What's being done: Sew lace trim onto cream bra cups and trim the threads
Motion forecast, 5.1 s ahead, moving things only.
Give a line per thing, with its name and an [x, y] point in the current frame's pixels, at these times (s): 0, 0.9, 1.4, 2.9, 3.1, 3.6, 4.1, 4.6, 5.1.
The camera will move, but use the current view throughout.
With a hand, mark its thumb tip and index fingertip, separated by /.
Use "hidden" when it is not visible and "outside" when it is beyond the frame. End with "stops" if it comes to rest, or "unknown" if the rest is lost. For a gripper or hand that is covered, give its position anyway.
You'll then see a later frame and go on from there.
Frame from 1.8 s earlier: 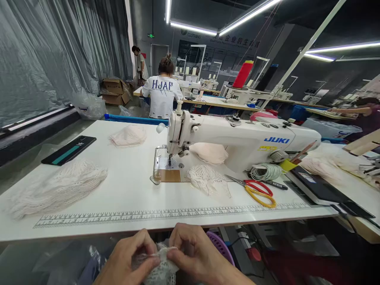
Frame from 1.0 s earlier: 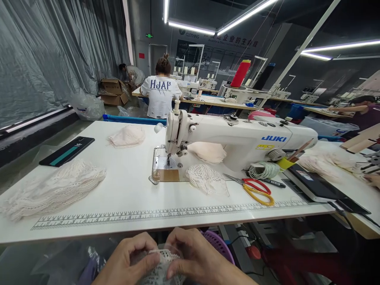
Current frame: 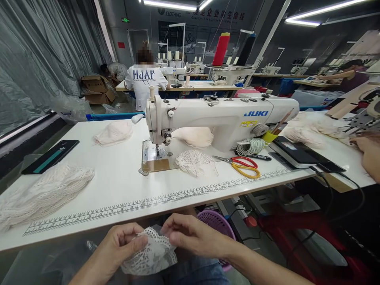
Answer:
cream bra cup with lace trim: [151, 253] [165, 259] [156, 245] [150, 178] [149, 183] [153, 178] [161, 174] [162, 168] [158, 159]
left hand: [150, 233]/[150, 244] [168, 247]/[165, 254] [158, 231]/[157, 239] [132, 160]/[141, 164] [141, 171]/[138, 172] [150, 165]/[153, 168] [155, 167]/[160, 163] [156, 164]/[164, 166] [152, 148]/[155, 155]
right hand: [167, 239]/[163, 238] [163, 251]/[172, 250] [164, 235]/[170, 239] [155, 168]/[155, 163] [157, 168]/[155, 166] [156, 166]/[154, 166] [164, 160]/[168, 164] [169, 165]/[166, 166] [167, 154]/[166, 153]

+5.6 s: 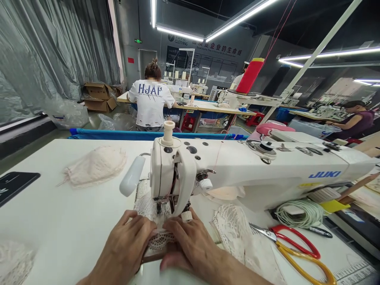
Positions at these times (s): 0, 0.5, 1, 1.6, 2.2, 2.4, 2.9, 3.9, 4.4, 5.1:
cream bra cup with lace trim: [153, 222] [150, 222] [150, 219] [150, 218] [150, 204] [149, 202] [148, 203] [122, 261] outside outside
left hand: [150, 227]/[155, 236] [147, 231]/[157, 235] [149, 239]/[158, 233] [150, 242]/[160, 235] [158, 226]/[166, 216] [158, 221]/[165, 215] [154, 228]/[159, 222] outside unknown
right hand: [163, 241]/[166, 229] [168, 237]/[162, 232] [171, 239]/[165, 245] [172, 236]/[164, 240] [157, 253]/[167, 222] [158, 250]/[165, 216] [160, 266]/[167, 231] [158, 270]/[159, 267] outside outside

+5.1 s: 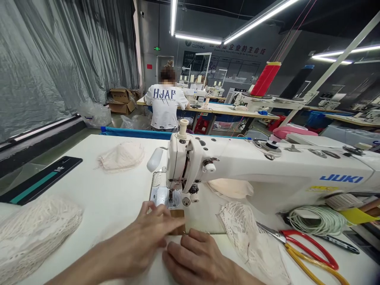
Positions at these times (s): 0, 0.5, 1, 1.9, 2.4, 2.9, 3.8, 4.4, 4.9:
cream bra cup with lace trim: [142, 257] [145, 243] [145, 240] [149, 231] [144, 194] [141, 191] [143, 186] [125, 239] hidden
left hand: [159, 236]/[184, 224] [150, 212]/[156, 210] [149, 212]/[157, 209] [160, 224]/[160, 218] unknown
right hand: [176, 255]/[167, 255] [173, 235]/[166, 237] [170, 232]/[166, 234] [172, 235]/[171, 239] [168, 232]/[172, 213] [167, 234]/[172, 216] [171, 235]/[171, 212] [137, 257]/[131, 234] unknown

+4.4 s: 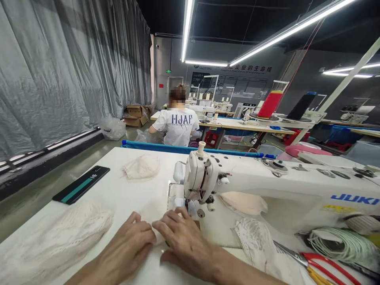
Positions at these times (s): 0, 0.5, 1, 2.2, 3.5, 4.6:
cream bra cup with lace trim: [151, 241] outside hidden outside outside outside

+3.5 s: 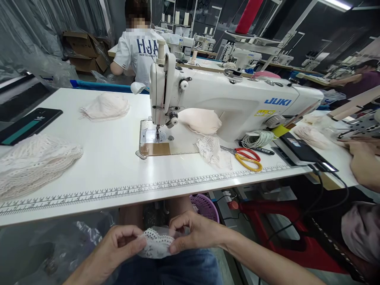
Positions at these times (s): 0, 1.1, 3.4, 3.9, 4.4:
cream bra cup with lace trim: [157, 242] [140, 204] [137, 132] [135, 129] [146, 136]
left hand: [151, 236]/[149, 249] [144, 184]/[141, 194] [159, 140]/[162, 144] [158, 134]/[159, 142] unknown
right hand: [169, 258]/[167, 247] [145, 193]/[161, 195] [164, 144]/[162, 142] [162, 142]/[162, 138] [171, 142]/[170, 138]

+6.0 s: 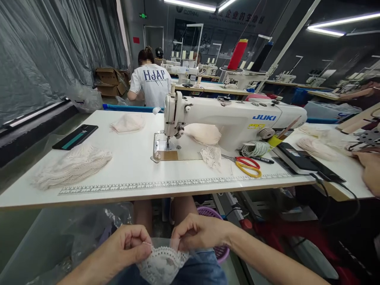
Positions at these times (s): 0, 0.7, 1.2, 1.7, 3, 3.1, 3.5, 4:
cream bra cup with lace trim: [161, 263] [156, 235] [165, 224] [174, 161] [174, 147] [174, 147] [172, 147] [171, 146]
left hand: [159, 243]/[149, 252] [154, 219]/[150, 233] [162, 222]/[157, 221] [163, 164]/[159, 164] [166, 143]/[173, 143] [168, 144]/[173, 143] [168, 149]/[172, 148] [167, 147]/[172, 146]
right hand: [178, 256]/[171, 256] [167, 238]/[164, 236] [163, 222]/[166, 223] [190, 161]/[192, 161] [186, 145]/[184, 147] [184, 145]/[183, 147] [175, 150]/[174, 151] [174, 149]/[175, 148]

